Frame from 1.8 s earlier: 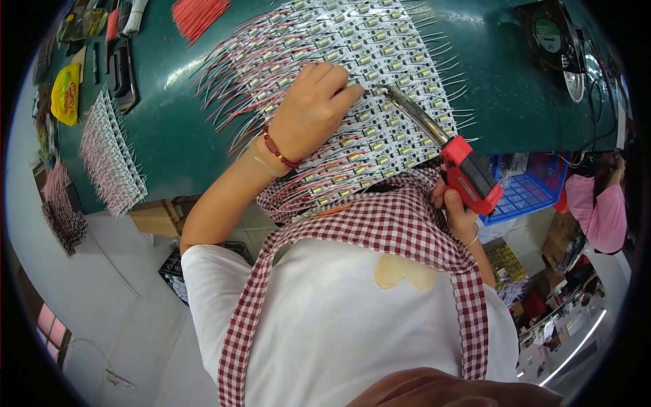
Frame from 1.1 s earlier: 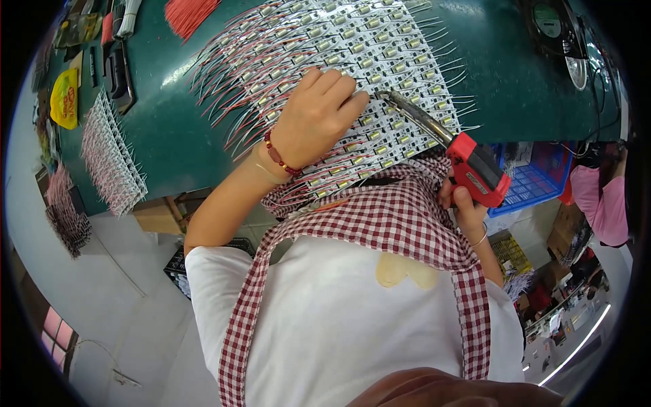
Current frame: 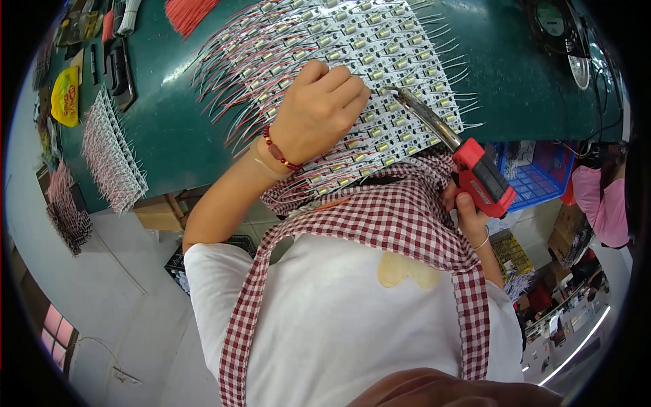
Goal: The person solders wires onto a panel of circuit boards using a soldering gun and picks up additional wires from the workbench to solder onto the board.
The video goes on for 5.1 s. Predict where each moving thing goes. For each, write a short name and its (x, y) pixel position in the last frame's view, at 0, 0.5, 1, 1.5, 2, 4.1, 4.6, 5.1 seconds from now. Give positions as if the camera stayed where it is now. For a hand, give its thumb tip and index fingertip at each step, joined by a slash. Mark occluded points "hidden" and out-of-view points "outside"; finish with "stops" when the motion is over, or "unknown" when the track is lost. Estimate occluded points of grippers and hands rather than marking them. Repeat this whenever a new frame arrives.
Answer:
red soldering gun: (475, 166) (471, 172) (473, 174) (473, 175) (477, 182) (485, 181) (501, 168) (534, 153)
left hand: (346, 102)/(363, 93) (355, 118)/(372, 106) (355, 117)/(372, 107) (358, 118)/(365, 109) (350, 120)/(371, 109) unknown
right hand: (457, 196)/(454, 167) (455, 203)/(451, 178) (455, 203)/(453, 184) (452, 203)/(451, 184) (460, 210)/(456, 186) (473, 211)/(466, 180) (492, 198)/(479, 164) (524, 179)/(509, 148)

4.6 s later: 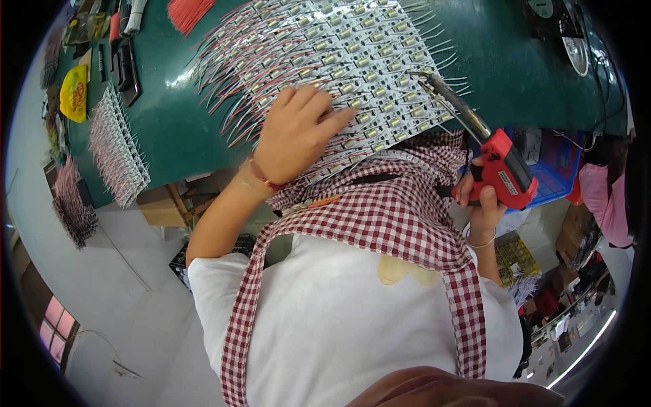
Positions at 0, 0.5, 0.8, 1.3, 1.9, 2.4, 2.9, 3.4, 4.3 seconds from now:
red soldering gun: (498, 158) (532, 141) (533, 146) (538, 147) (544, 150) (540, 162) (483, 174) (466, 179) (476, 191)
left hand: (325, 124)/(350, 112) outside outside outside outside outside (349, 130)/(378, 121) (353, 134)/(370, 124) (361, 150)/(375, 142)
right hand: (489, 188)/(476, 155) (523, 167)/(506, 137) (525, 169)/(509, 140) (528, 172)/(513, 140) (534, 176)/(519, 141) (528, 187)/(515, 153) (472, 207)/(463, 176) (452, 208)/(450, 184) (458, 218)/(458, 187)

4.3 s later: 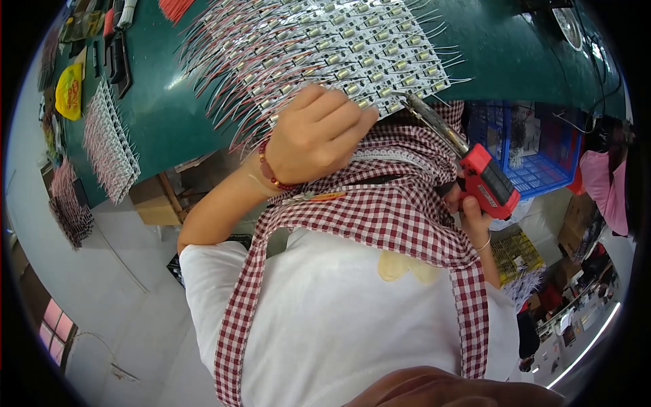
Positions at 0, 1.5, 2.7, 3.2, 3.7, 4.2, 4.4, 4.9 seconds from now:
red soldering gun: (481, 170) (474, 180) (561, 128) (561, 110) (562, 77) (564, 75) (569, 76) (571, 85)
left hand: (354, 124)/(370, 113) (353, 124)/(373, 109) outside outside outside outside outside outside
right hand: (464, 200)/(462, 167) (451, 206)/(449, 192) (551, 152)/(532, 125) (553, 132)/(533, 104) (558, 100)/(532, 76) (558, 97)/(531, 72) (562, 97)/(535, 70) (562, 105)/(538, 77)

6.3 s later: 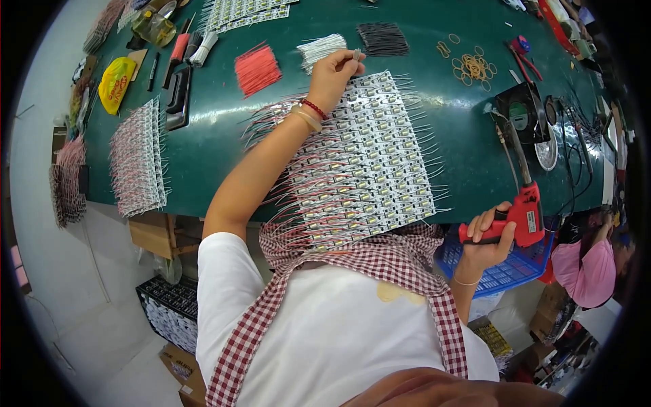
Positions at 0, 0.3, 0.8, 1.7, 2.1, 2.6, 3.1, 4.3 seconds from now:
red soldering gun: (526, 207) (526, 203) (498, 150) (405, 109) (405, 110) (407, 110) (418, 119) (409, 129)
small bunch of white wires: (357, 55) (352, 53) (338, 85) (341, 87) (341, 87) (340, 87) (339, 93) (345, 97)
left hand: (355, 59)/(362, 59) (351, 59)/(356, 58) (334, 84)/(338, 78) (325, 97)/(340, 91) (326, 98)/(340, 92) (326, 97)/(338, 92) (327, 106)/(339, 100) (332, 109)/(341, 102)
right hand: (516, 224)/(502, 203) (516, 222)/(501, 199) (499, 178)/(479, 159) (398, 134)/(400, 146) (398, 137)/(399, 146) (400, 135)/(401, 142) (411, 145)/(410, 155) (399, 155)/(404, 161)

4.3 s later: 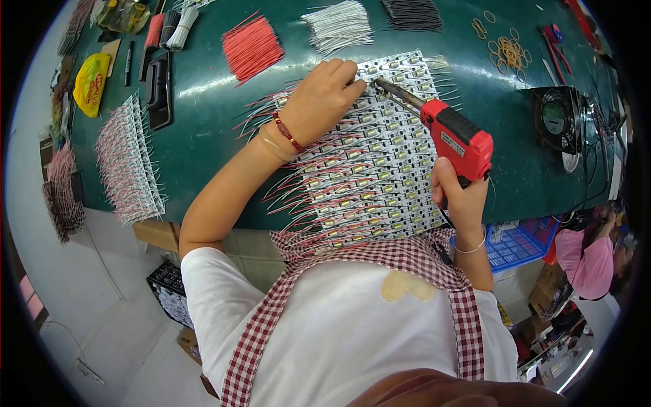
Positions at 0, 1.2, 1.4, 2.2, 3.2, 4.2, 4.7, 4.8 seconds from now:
red soldering gun: (446, 128) (496, 140) (501, 142) (467, 159) (453, 146) (456, 146) (476, 159) (466, 166)
small bunch of white wires: hidden hidden hidden (363, 105) (367, 93) (369, 91) (377, 94) (379, 107)
left hand: (350, 95)/(361, 86) (350, 40)/(345, 37) (348, 37)/(343, 34) (350, 123)/(362, 114) (352, 109)/(363, 100) (353, 106)/(361, 99) (359, 107)/(364, 99) (360, 122)/(367, 115)
right hand: (433, 161)/(437, 165) (484, 169)/(477, 155) (490, 171)/(482, 155) (457, 189)/(453, 186) (441, 177)/(443, 180) (440, 177)/(443, 183) (463, 190)/(460, 172) (456, 195)/(454, 179)

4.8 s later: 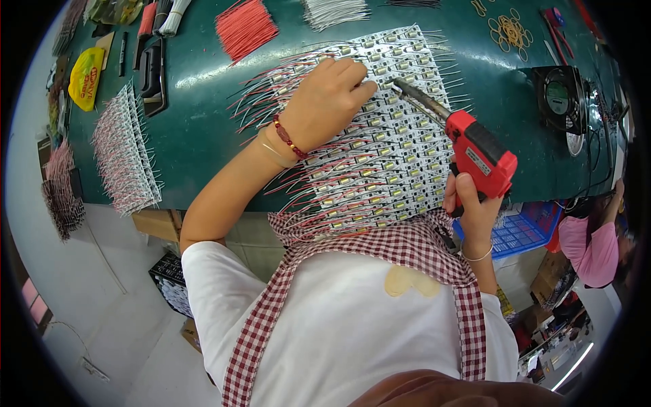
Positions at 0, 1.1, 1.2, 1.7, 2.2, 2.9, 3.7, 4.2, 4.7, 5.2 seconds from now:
red soldering gun: (470, 141) (475, 149) (480, 153) (463, 162) (458, 163) (458, 163) (469, 164) (481, 174) (476, 176) (460, 179)
small bunch of white wires: (377, 81) (370, 83) (368, 72) (377, 100) (378, 97) (378, 95) (379, 96) (373, 81) (377, 109) (381, 111)
left hand: (358, 97)/(364, 89) (353, 95)/(365, 86) (354, 87)/(364, 79) (366, 108)/(372, 104) (370, 107)/(375, 101) (365, 107)/(371, 101) (366, 106)/(372, 100) (363, 100)/(365, 97) (362, 120)/(372, 115) (365, 121)/(377, 115)
right hand: (461, 172)/(457, 156) (460, 180)/(458, 160) (465, 183)/(462, 163) (448, 192)/(447, 196) (440, 195)/(445, 185) (442, 192)/(447, 185) (445, 194)/(448, 189) (465, 203)/(464, 176) (464, 206)/(457, 181) (441, 209)/(443, 207)

